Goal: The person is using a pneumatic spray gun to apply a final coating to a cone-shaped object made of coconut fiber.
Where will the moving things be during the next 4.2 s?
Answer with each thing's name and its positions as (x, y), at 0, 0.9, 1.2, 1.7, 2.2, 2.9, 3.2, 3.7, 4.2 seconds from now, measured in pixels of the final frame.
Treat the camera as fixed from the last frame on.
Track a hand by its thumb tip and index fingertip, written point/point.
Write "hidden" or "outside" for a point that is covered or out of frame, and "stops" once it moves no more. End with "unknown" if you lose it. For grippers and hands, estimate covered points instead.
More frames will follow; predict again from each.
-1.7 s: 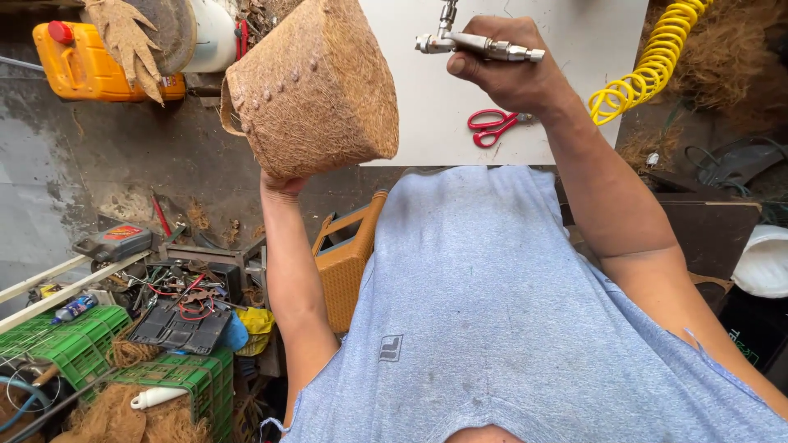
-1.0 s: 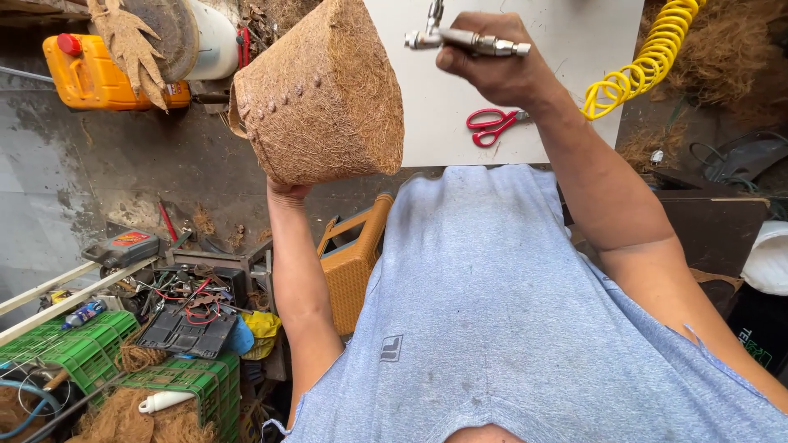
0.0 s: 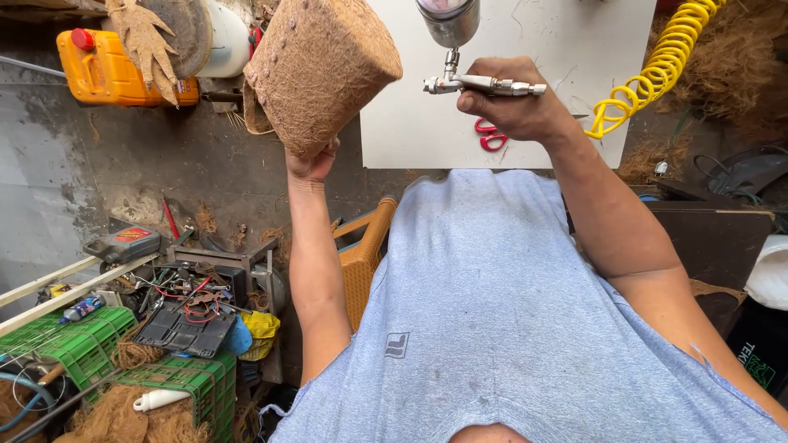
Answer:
coconut fiber basket with handle: (323, 71) (353, 70) (358, 67) (362, 75) (391, 130) (471, 122) (501, 66) (485, 40) (486, 40)
metal spray gun with yellow coiled hose: (480, 85) (496, 53) (474, 84) (495, 38) (733, 17) outside outside outside (703, 49)
left hand: (300, 124)/(318, 106) (324, 128)/(321, 125) (328, 122)/(326, 120) (311, 116)/(306, 127) (342, 106)/(356, 105) (433, 120)/(419, 112) (468, 64)/(472, 71) (441, 15)/(432, 29) (441, 30)/(447, 2)
right hand: (455, 100)/(477, 102) (465, 57)/(498, 74) (449, 92)/(469, 101) (466, 43)/(480, 47) (682, 28)/(691, 25) outside outside outside/(779, 9) (671, 64)/(675, 55)

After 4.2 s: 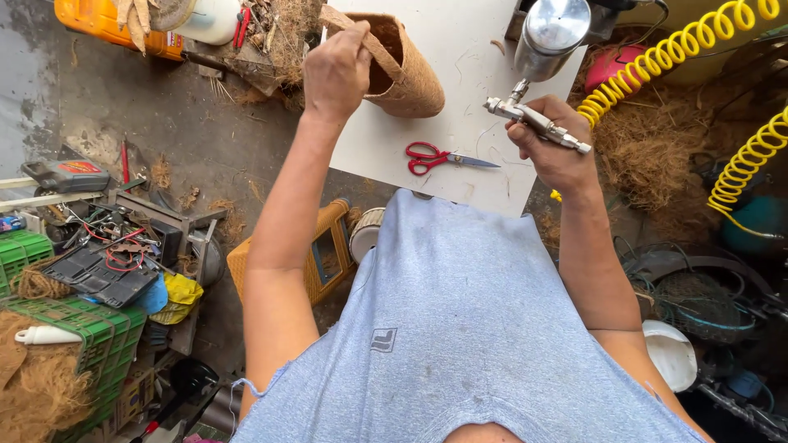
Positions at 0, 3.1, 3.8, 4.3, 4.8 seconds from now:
coconut fiber basket with handle: (396, 66) hidden hidden (384, 29) (393, 41)
metal spray gun with yellow coiled hose: (534, 119) (440, 67) (433, 74) (446, 71) (450, 73)
right hand: (509, 123)/(519, 119) (406, 59)/(445, 66) (406, 75)/(431, 83) (418, 67)/(445, 76) (423, 70)/(458, 79)

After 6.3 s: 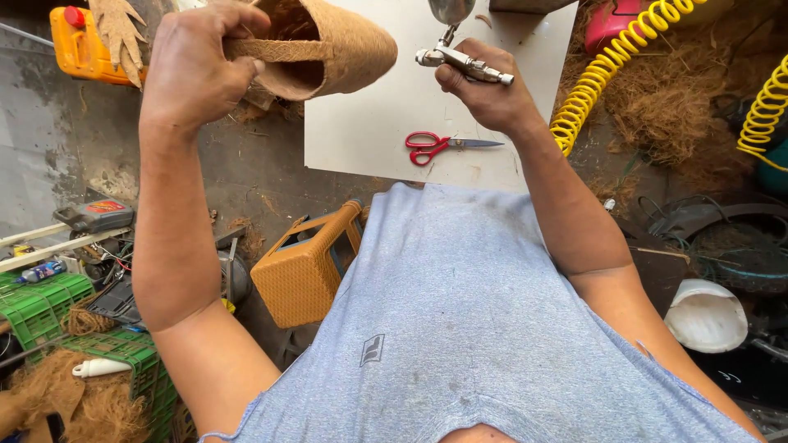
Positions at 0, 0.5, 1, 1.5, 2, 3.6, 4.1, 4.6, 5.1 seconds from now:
coconut fiber basket with handle: (320, 49) (325, 48) (300, 51) (310, 51) (335, 59) (345, 52) (348, 56) (344, 36) (381, 75)
metal spray gun with yellow coiled hose: (463, 63) (434, 83) (414, 99) (432, 72) (437, 58) (435, 62) (433, 45) (425, 58) outside
left hand: (257, 63)/(269, 28) (239, 48)/(254, 59) (214, 37)/(227, 57) (244, 46)/(252, 75) (292, 59)/(288, 84) (313, 26)/(286, 31) (311, 27)/(298, 25) (291, 6)/outside (341, 47)/(312, 24)
right hand: (434, 71)/(448, 78) (409, 90)/(429, 96) (390, 111)/(410, 110) (404, 79)/(430, 84) (409, 61)/(424, 64) (401, 65)/(426, 77) (395, 48)/(421, 59) (392, 61)/(417, 75) outside

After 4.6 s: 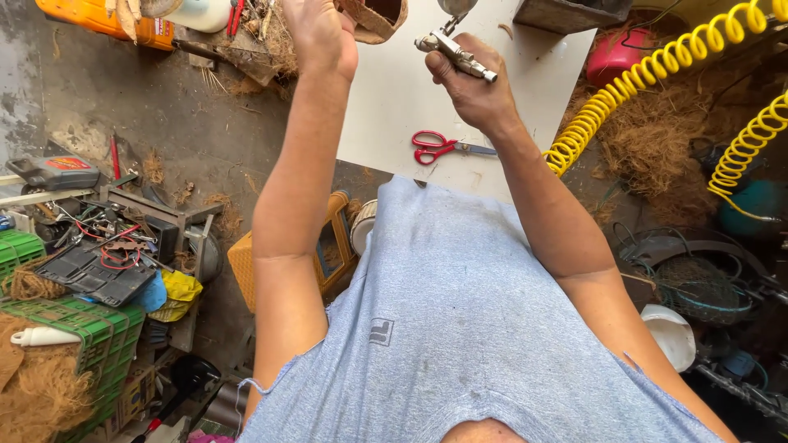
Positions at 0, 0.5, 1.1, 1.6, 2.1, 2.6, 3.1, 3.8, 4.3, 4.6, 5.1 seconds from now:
coconut fiber basket with handle: (376, 18) (415, 63) (442, 74) (455, 88) (446, 88) (458, 83) (481, 62) (436, 55) (333, 61) (257, 104) (125, 179)
metal spray gun with yellow coiled hose: (456, 54) outside outside outside outside outside outside outside outside hidden hidden
left hand: outside (381, 27)/outside (405, 95)/(389, 70) (407, 112)/(393, 92) (405, 124)/(395, 106) (426, 120)/(412, 106) (440, 109)/(428, 92) (401, 94)/(395, 76) (312, 109)/(310, 69) (231, 169)/(214, 127) (223, 252)/(200, 247)
right hand: (428, 51)/(449, 69) outside (740, 10)/(778, 3) unknown

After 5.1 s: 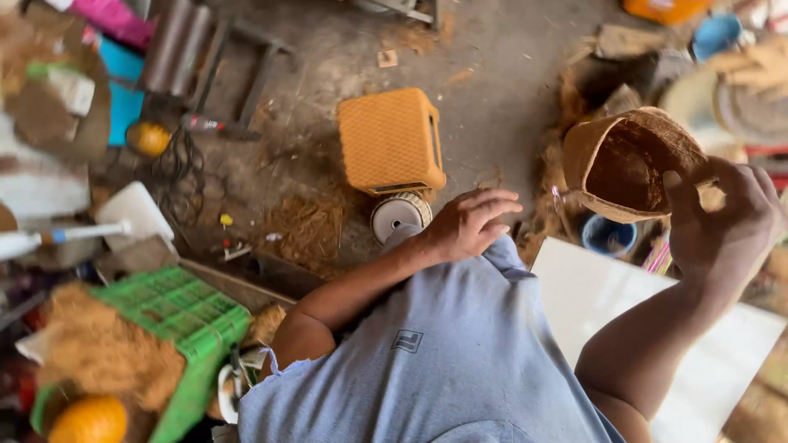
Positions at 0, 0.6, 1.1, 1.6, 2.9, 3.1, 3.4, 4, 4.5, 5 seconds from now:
coconut fiber basket with handle: (630, 164) outside outside outside outside outside outside outside outside outside
left hand: (503, 224)/(518, 208) (571, 82)/(583, 27) outside outside outside outside outside outside outside outside
right hand: (668, 172)/(688, 181) outside outside outside outside outside outside outside outside outside

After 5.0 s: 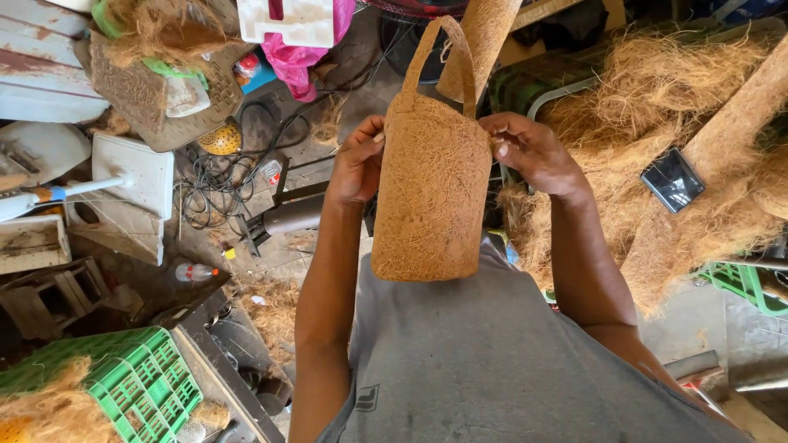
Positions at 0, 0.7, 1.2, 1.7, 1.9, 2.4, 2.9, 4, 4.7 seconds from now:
coconut fiber basket with handle: (431, 187) (409, 201) (423, 175) (467, 177) (531, 151) (633, 118) (623, 135) (659, 153) (651, 133)
left hand: (383, 138)/(393, 126) (378, 151)/(385, 137) (386, 132)/(393, 116) (410, 129)/(413, 116) (484, 128)/(488, 116) (577, 101)/(592, 103) (550, 112)/(555, 108) (592, 128)/(594, 123) (552, 119)/(556, 114)
right hand: (498, 148)/(484, 133) (503, 94)/(515, 80) (514, 158)/(485, 101) (521, 129)/(494, 92) (577, 119)/(553, 68) (753, 119)/(697, 58) (717, 166)/(688, 124) (660, 206)/(663, 162) (759, 197)/(733, 147)

